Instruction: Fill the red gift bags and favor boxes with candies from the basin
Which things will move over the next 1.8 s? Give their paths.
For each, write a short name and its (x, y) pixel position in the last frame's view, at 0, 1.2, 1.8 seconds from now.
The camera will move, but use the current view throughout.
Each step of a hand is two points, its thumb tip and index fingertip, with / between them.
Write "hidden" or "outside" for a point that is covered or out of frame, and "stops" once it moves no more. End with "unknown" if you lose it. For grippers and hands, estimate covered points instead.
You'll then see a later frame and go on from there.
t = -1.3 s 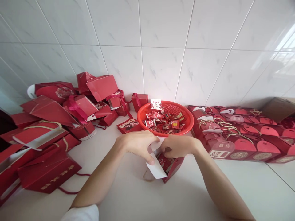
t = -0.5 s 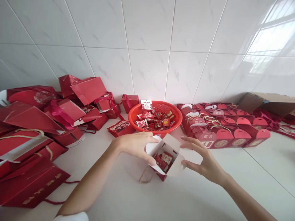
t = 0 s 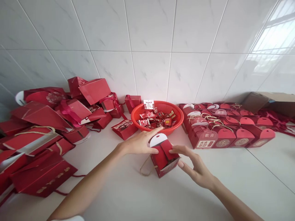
left hand: (158, 151)/(164, 130) (162, 150)/(164, 140) (157, 137)/(161, 129)
right hand: (177, 162)/(172, 149) (179, 142)/(181, 148) (168, 137)/(173, 142)

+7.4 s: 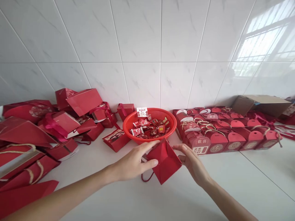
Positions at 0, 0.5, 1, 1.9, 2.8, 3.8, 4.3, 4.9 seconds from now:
red favor box with red cord handles: (164, 161) (163, 160) (160, 167) (159, 165) (156, 169) (155, 173) (152, 174) (150, 177)
left hand: (158, 161)/(162, 141) (153, 155)/(156, 156) (161, 164)/(162, 152) (145, 161)/(146, 155) (153, 160)/(149, 160) unknown
right hand: (182, 145)/(172, 148) (176, 156)/(172, 148) (173, 162)/(163, 155) (172, 160)/(176, 155) (166, 175)/(164, 167) (170, 174)/(168, 169) (171, 173)/(169, 179) (160, 201)/(166, 182)

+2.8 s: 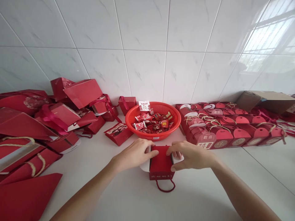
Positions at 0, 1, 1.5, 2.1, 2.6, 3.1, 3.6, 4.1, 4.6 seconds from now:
red favor box with red cord handles: (161, 163) (159, 167) (157, 168) (154, 171) (153, 162) (155, 160) stops
right hand: (171, 170)/(169, 162) (175, 169)/(174, 164) (176, 168)/(175, 174) (166, 195)/(172, 177) (167, 172)/(168, 161) (173, 171)/(173, 160) (166, 126)/(173, 127) (164, 117)/(163, 119) (166, 114)/(165, 113)

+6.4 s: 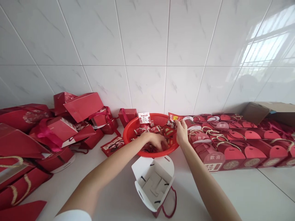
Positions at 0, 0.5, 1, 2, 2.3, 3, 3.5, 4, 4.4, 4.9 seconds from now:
red snack packet with yellow label: (174, 120) (172, 120) (172, 120) (171, 120) (172, 120) (171, 120) (171, 120) (171, 120) (173, 119) (157, 143)
handful of small wrapped candies: hidden hidden hidden hidden hidden hidden hidden hidden (155, 123) (149, 160)
left hand: (161, 152)/(166, 150) (148, 132)/(150, 132) (157, 138)/(157, 133) (158, 139)/(161, 137) (159, 134)/(161, 133) (160, 139)/(159, 137) (158, 141)/(159, 140) (161, 145)/(162, 141) (161, 125)/(160, 127) (155, 152)/(156, 151)
right hand: (176, 119)/(178, 123) (174, 120)/(177, 123) (174, 120)/(176, 123) (173, 120)/(174, 122) (173, 120)/(173, 122) (173, 120)/(173, 122) (172, 120)/(173, 122) (172, 120)/(173, 122) (173, 117)/(172, 120) (160, 145)/(157, 140)

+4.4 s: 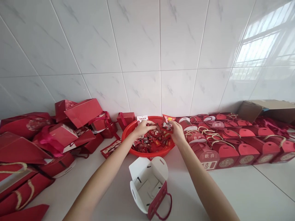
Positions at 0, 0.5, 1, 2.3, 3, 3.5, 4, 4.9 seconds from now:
red favor box with red cord handles: (149, 187) (149, 187) (149, 187) (146, 197) (142, 202) (152, 202) (149, 199) (147, 189)
red snack packet with yellow label: (169, 122) (151, 144) (153, 146) (153, 150) (144, 163) (151, 194) (147, 192) hidden
handful of small wrapped candies: (152, 126) (145, 161) (148, 190) (144, 193) (141, 200) hidden hidden hidden
left hand: (158, 127)/(157, 129) (150, 154)/(152, 152) (157, 172)/(155, 176) (138, 185)/(144, 197) (127, 190)/(135, 181) (137, 184)/(149, 173) (136, 185)/(146, 168) unknown
right hand: (168, 120)/(168, 123) (153, 146)/(150, 142) (155, 151)/(158, 146) (152, 153)/(157, 151) (145, 160)/(140, 151) (156, 180)/(153, 183) (153, 185)/(154, 188) (158, 172)/(161, 163)

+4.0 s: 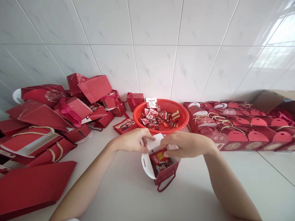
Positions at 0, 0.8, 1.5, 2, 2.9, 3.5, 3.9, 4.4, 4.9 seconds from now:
red favor box with red cord handles: (161, 165) (158, 158) (157, 161) (155, 161) (167, 159) (166, 160) (171, 160) (230, 173) (197, 158)
right hand: (165, 154)/(166, 157) (167, 146)/(170, 139) (167, 156)/(170, 156) (170, 158)/(172, 160) (161, 144)/(167, 145) (166, 144)/(173, 147) (163, 144)/(168, 141) (221, 130)/(227, 131) (217, 138)/(212, 135)

